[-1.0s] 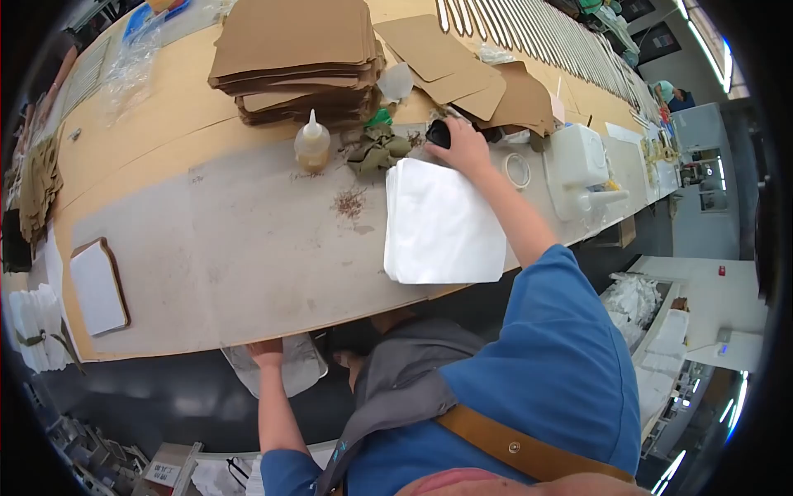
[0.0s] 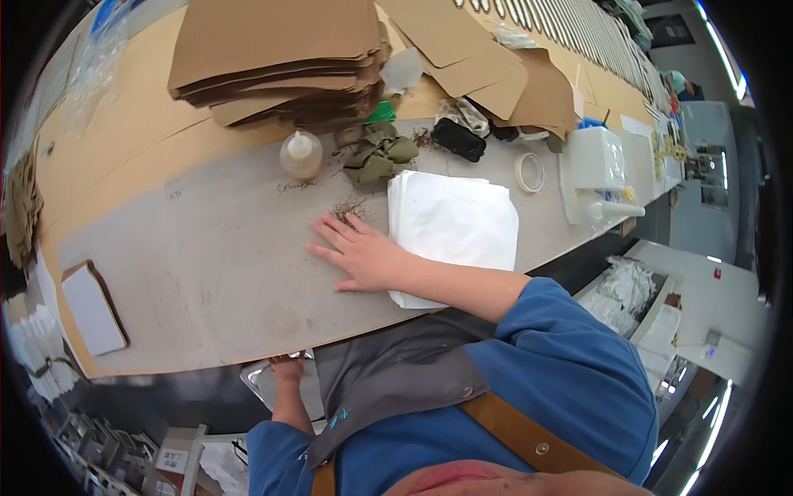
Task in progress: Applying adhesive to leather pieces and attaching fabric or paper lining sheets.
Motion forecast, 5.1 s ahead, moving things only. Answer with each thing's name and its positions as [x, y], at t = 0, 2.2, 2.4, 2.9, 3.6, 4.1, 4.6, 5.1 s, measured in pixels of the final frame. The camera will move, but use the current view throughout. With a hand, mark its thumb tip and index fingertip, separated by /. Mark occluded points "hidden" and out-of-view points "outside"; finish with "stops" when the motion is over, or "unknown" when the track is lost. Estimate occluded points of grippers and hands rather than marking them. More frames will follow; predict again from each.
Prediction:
squeeze bottle of amber glue: [301, 154] [301, 154] [301, 154] [301, 154] [301, 154] [301, 154] [307, 184] [380, 285]
brown leather panel: [275, 32] [275, 32] [275, 32] [275, 32] [275, 32] [275, 32] [255, 16] [268, 7]
stack of white lining sheets: [454, 231] [454, 231] [454, 231] [455, 228] [464, 200] stops
left hand: [304, 353]/[284, 339] [227, 355]/[219, 348] [224, 382]/[217, 377] [276, 352]/[274, 349] [339, 370]/[356, 365] [239, 297]/[239, 287] [249, 58]/[246, 36] [250, 36]/[246, 35]
right hand: [339, 286]/[311, 243] [382, 300]/[386, 289] [385, 309]/[392, 300] [403, 271]/[422, 253] [375, 312]/[337, 272] [302, 227]/[265, 204] [335, 179]/[310, 172] [382, 310]/[375, 241]

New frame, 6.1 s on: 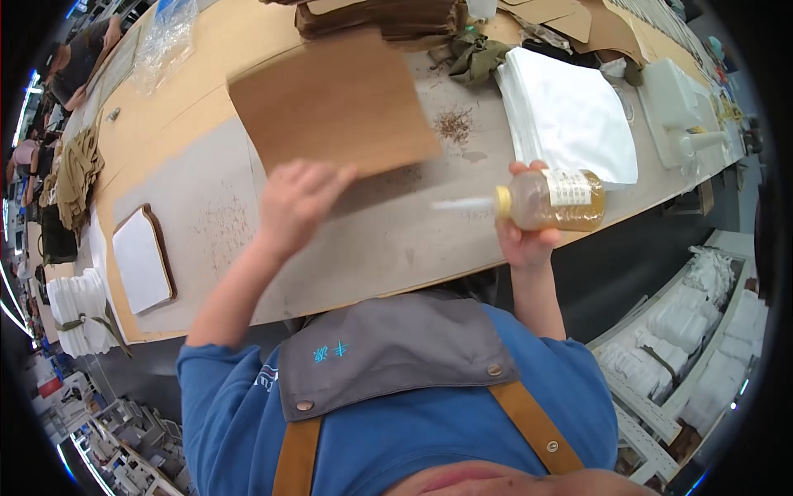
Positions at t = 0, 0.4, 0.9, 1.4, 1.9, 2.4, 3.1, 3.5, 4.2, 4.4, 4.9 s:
squeeze bottle of amber glue: [551, 201] [508, 183] [496, 164] [509, 160] [543, 191] [551, 208] stops
brown leather panel: [332, 109] [369, 191] [365, 198] [365, 193] [371, 191] [331, 144] [266, 140] [203, 139] [180, 151] [182, 128] [319, 128]
left hand: [323, 188]/[349, 164] [365, 273]/[382, 251] [318, 230]/[325, 206] [336, 231]/[336, 182] [362, 271]/[376, 241] [287, 182]/[301, 168] [210, 178]/[232, 156] [163, 192]/[175, 164] [126, 171]/[145, 144] [123, 141]/[146, 117] [269, 193]/[295, 159]
right hand: [558, 244]/[526, 157] [492, 207]/[502, 142] [510, 198]/[498, 129] [537, 181]/[503, 131] [574, 219]/[534, 157] [581, 241]/[534, 170] stops

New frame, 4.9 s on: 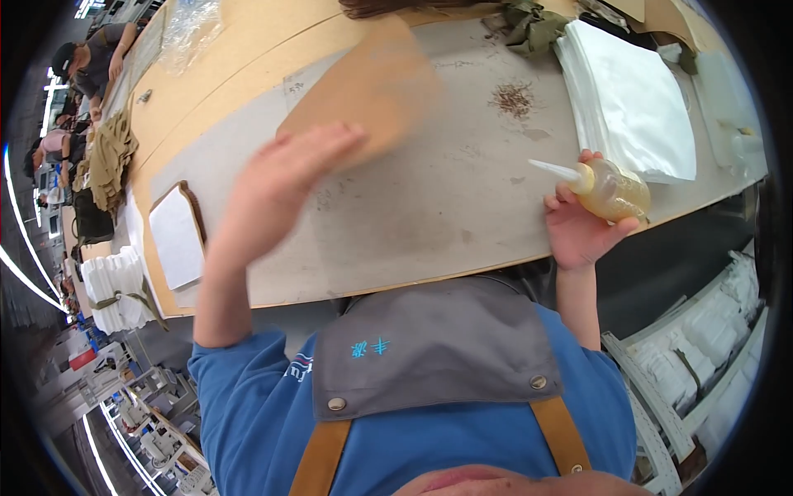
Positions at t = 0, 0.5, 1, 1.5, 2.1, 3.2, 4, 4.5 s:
squeeze bottle of amber glue: [611, 191] [591, 184] [554, 142] [565, 129] [542, 128] [544, 129] [536, 134] [524, 132]
brown leather panel: [367, 97] [419, 168] [421, 174] [416, 180] stops
left hand: [312, 166]/[341, 130] [415, 234]/[450, 207] [379, 218]/[385, 169] [363, 200]/[354, 147] [338, 196]/[340, 170] stops
right hand: [639, 230]/[591, 151] [609, 224]/[582, 137] [552, 185]/[556, 103] [576, 141]/[559, 111] [539, 132]/[543, 107] [535, 131]/[542, 109] [524, 135]/[534, 114] [511, 132]/[523, 113]

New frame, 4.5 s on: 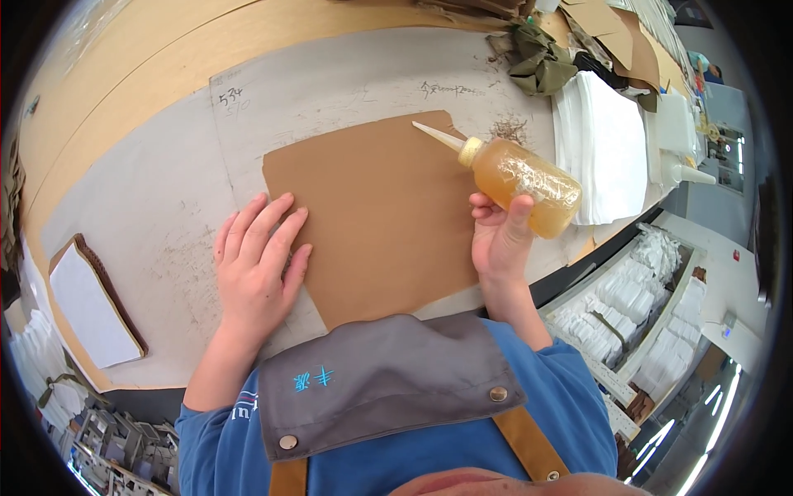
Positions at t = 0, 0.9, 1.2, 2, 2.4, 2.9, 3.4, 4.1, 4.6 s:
squeeze bottle of amber glue: [523, 184] [435, 184] [389, 202] [494, 218] [510, 190] [409, 137] [379, 129] [386, 142] [393, 201]
left hand: [295, 248]/[298, 213] [302, 250]/[304, 218] [304, 249]/[305, 216] [294, 248]/[298, 217] [292, 252]/[297, 219] [329, 338]/[314, 316] [350, 345]/[336, 316] [344, 342]/[329, 318] [310, 339]/[309, 330]
right hand: [529, 200]/[509, 149] [422, 214]/[418, 133] [348, 251]/[367, 144] [432, 248]/[486, 160] [517, 222]/[491, 139] [402, 173]/[389, 91] [357, 164]/[360, 88] [383, 178]/[369, 104] [399, 255]/[365, 152]

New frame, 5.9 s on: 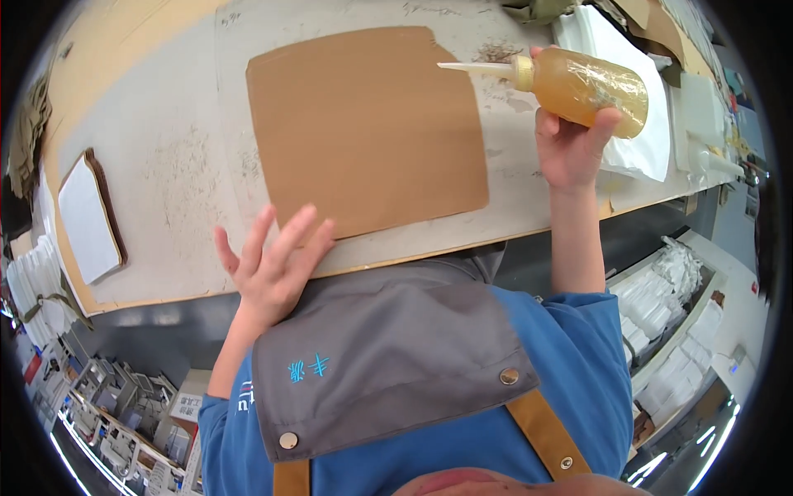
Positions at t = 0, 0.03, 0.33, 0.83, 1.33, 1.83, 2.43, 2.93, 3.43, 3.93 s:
squeeze bottle of amber glue: [584, 89] [587, 89] [591, 69] [552, 43] [542, 41] [550, 54] [561, 66] [556, 69] [577, 98] [577, 104]
left hand: [326, 239]/[322, 221] [324, 239]/[324, 228] [312, 242]/[316, 240] stops
right hand: [627, 118]/[557, 52] [625, 115]/[560, 49] [625, 93]/[566, 34] [566, 55]/[531, 18] [541, 57]/[522, 11] [553, 81]/[526, 22] [554, 99]/[538, 29] [534, 101]/[534, 38] [575, 133]/[552, 54] [578, 138]/[561, 57]

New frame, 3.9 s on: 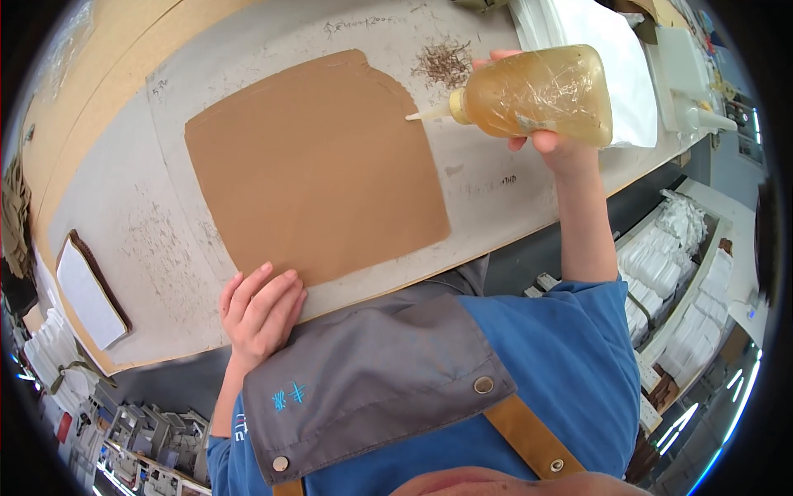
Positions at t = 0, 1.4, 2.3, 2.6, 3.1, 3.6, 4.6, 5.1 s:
squeeze bottle of amber glue: [533, 97] [567, 217] [550, 258] [530, 266] [473, 289] [398, 319] [446, 334] [513, 299]
right hand: [536, 145]/[508, 40] [574, 293]/[529, 168] [546, 301]/[541, 195] [521, 309]/[523, 198] [461, 339]/[460, 217] [383, 368]/[368, 265] [409, 357]/[428, 275] [471, 334]/[513, 238]

